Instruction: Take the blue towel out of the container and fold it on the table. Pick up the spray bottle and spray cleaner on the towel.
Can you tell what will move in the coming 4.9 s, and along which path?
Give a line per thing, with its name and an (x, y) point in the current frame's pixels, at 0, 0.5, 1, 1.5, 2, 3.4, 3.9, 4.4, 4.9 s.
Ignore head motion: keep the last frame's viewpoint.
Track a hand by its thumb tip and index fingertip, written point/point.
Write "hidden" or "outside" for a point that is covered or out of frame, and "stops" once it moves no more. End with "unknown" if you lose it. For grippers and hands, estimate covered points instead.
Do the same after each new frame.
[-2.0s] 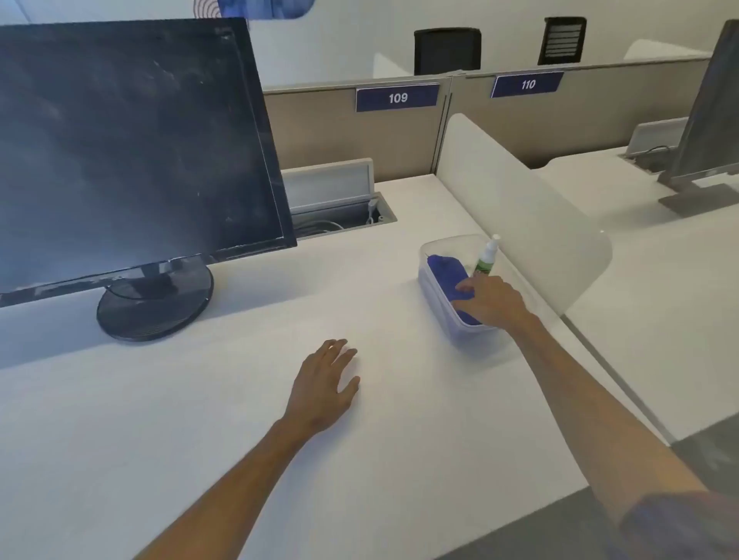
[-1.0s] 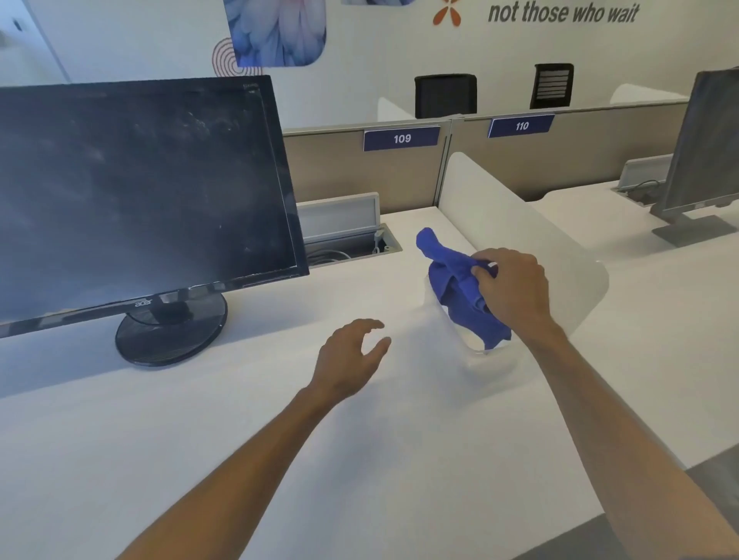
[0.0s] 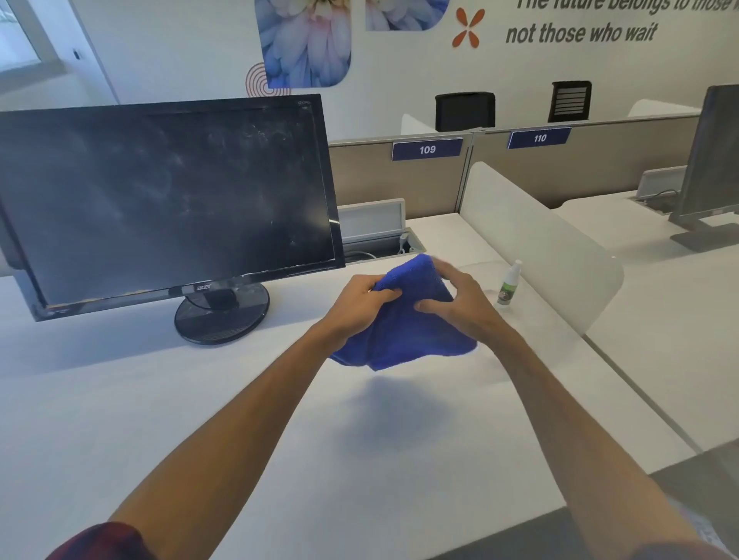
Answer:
blue towel: (404, 320) (369, 328) (358, 371) (359, 380) stops
small white spray bottle: (509, 283) (509, 283) (509, 283) (509, 283) (509, 283) (472, 269) (412, 324) (357, 343) (348, 344)
left hand: (395, 287)/(404, 293) (344, 286)/(354, 291) (319, 356)/(323, 355) (321, 371)/(302, 345) (315, 365)/(304, 351) (299, 373)/(291, 358) (305, 376)/(294, 360) (355, 373)/(346, 355) (354, 381)/(362, 360)
right hand: (417, 305)/(414, 273) (397, 337)/(393, 332) (384, 335)/(391, 323) (383, 346)/(396, 314) (424, 295)/(427, 287) (492, 239)/(485, 236) (413, 286)/(399, 282) (354, 311)/(356, 301) (333, 329)/(348, 296)

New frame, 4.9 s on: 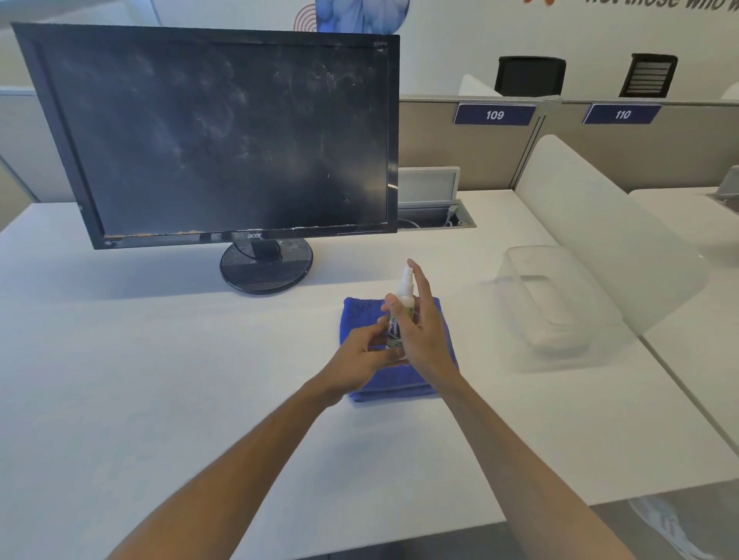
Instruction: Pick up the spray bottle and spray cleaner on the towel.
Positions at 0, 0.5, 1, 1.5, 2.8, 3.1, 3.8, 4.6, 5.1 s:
small white spray bottle: (401, 312) (435, 318) (425, 320) (419, 316) (409, 305) (408, 302) (476, 266) (471, 271) (471, 271)
left hand: (407, 350)/(415, 330) (328, 361)/(320, 336) (324, 364)/(319, 335) (324, 364)/(319, 335) (324, 364)/(318, 335) (325, 364)/(318, 336) (325, 358)/(318, 331) (332, 347)/(323, 337) (352, 342)/(349, 338)
right hand: (391, 294)/(409, 262) (429, 320)/(425, 296) (421, 323)/(415, 298) (419, 319)/(411, 297) (410, 306)/(403, 283) (406, 305)/(401, 280) (468, 263)/(484, 248) (447, 302)/(458, 293) (421, 331)/(428, 339)

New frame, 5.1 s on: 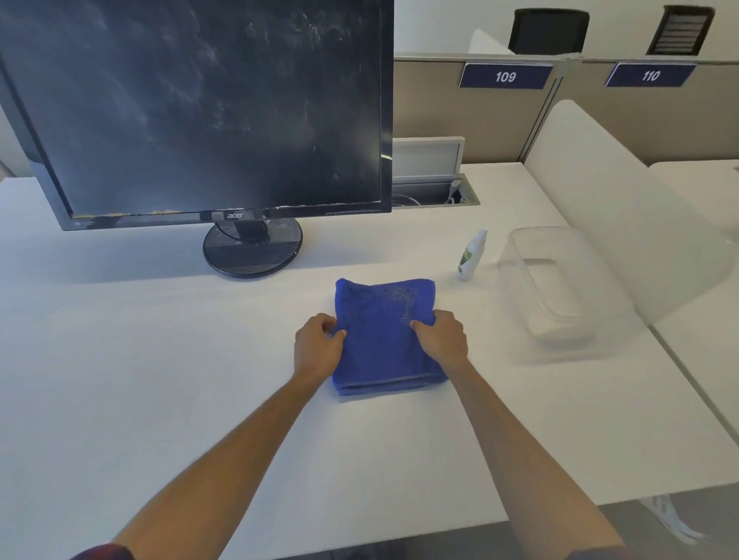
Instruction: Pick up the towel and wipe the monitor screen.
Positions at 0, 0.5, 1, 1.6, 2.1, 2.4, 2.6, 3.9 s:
blue towel: (387, 335) (374, 310) (322, 296) (247, 305) (261, 262) (263, 237) (253, 227) (42, 37)
left hand: (341, 332)/(337, 327) (338, 302)/(342, 303) (291, 290)/(300, 267) (231, 285)/(238, 269) (222, 251)/(234, 267) (230, 236)/(223, 262) (221, 228)/(228, 244) (21, 151)/(14, 123)
right hand: (414, 320)/(421, 329) (393, 287)/(387, 277) (344, 286)/(344, 270) (239, 288)/(239, 276) (262, 235)/(265, 231) (254, 216)/(264, 221) (235, 229)/(248, 214) (33, 80)/(6, 13)

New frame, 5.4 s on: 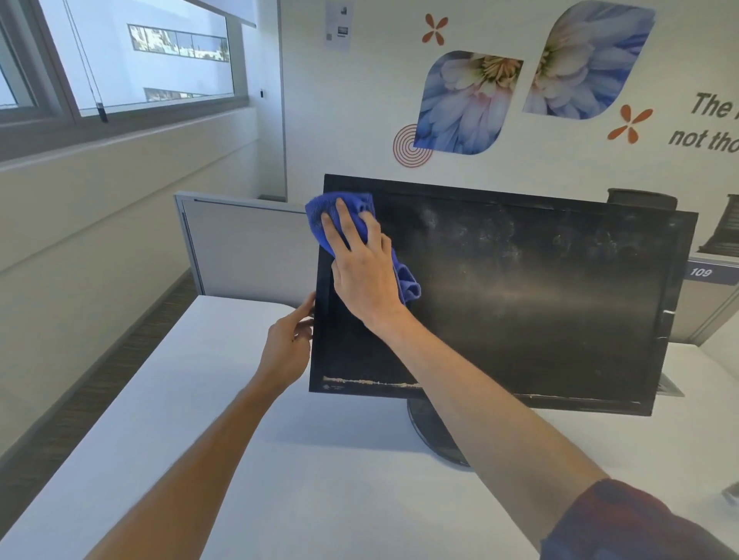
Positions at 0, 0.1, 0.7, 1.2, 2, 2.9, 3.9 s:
blue towel: (352, 237) (350, 253) (345, 346) (350, 403) (386, 216) (552, 245) (651, 264)
left hand: (298, 330)/(316, 293) (296, 333)/(315, 296) (295, 332)/(313, 316) (299, 317)/(316, 308) (327, 275)/(319, 241) (336, 298)/(323, 240) (333, 299)/(325, 241)
right hand: (345, 259)/(335, 219) (342, 279)/(333, 241) (329, 384)/(326, 339) (336, 431)/(328, 388) (380, 228)/(374, 187) (544, 255)/(548, 215) (633, 262)/(646, 223)

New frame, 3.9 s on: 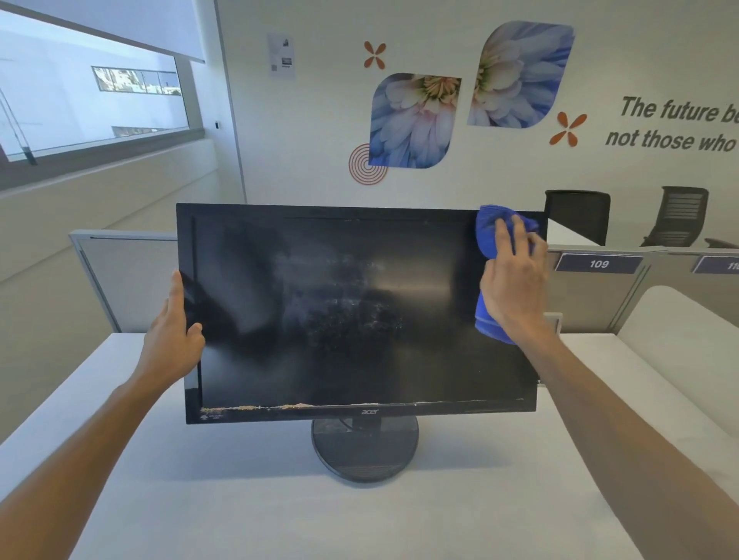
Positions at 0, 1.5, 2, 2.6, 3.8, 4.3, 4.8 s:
blue towel: (501, 263) (248, 389) (247, 293) (266, 307) (316, 348) (324, 243) (327, 325)
left hand: (197, 327)/(180, 270) (181, 329)/(171, 274) (185, 328)/(177, 272) (183, 341)/(178, 279) (196, 352)/(187, 281) (202, 335)/(187, 280) (199, 344)/(188, 283)
right hand: (486, 263)/(492, 226) (236, 415)/(213, 395) (245, 305)/(219, 281) (263, 341)/(234, 311) (314, 376)/(281, 362) (319, 257)/(301, 220) (324, 363)/(297, 327)

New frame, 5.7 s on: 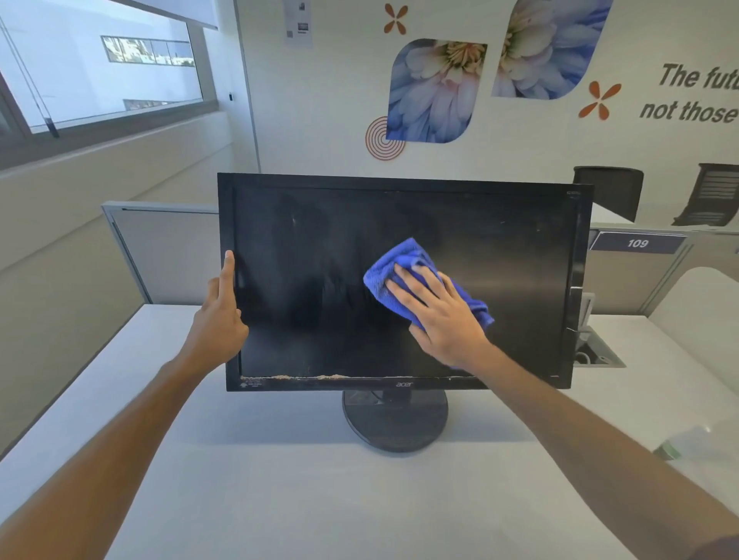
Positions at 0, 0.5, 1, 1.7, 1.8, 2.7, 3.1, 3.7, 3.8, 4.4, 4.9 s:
blue towel: (416, 286) (418, 262) (381, 223) (514, 237) (540, 241) (544, 330) (553, 237) (500, 340) (498, 289) (434, 314) (346, 237)
left hand: (240, 314)/(231, 252) (268, 285)/(243, 233) (323, 212)/(322, 169) (352, 253)/(335, 200) (353, 253)/(335, 201) (282, 302)/(246, 255) (288, 303)/(250, 255) (284, 313)/(249, 261) (285, 313)/(250, 263) (283, 320)/(250, 268) (273, 329)/(241, 281)
right hand: (414, 321)/(392, 279) (421, 287)/(396, 250) (379, 253)/(369, 207) (498, 255)/(514, 206) (521, 255)/(540, 208) (541, 341)/(547, 304) (535, 257)/(543, 215) (508, 357)/(488, 326) (506, 314)/(489, 283) (436, 335)/(407, 313) (356, 262)/(330, 234)

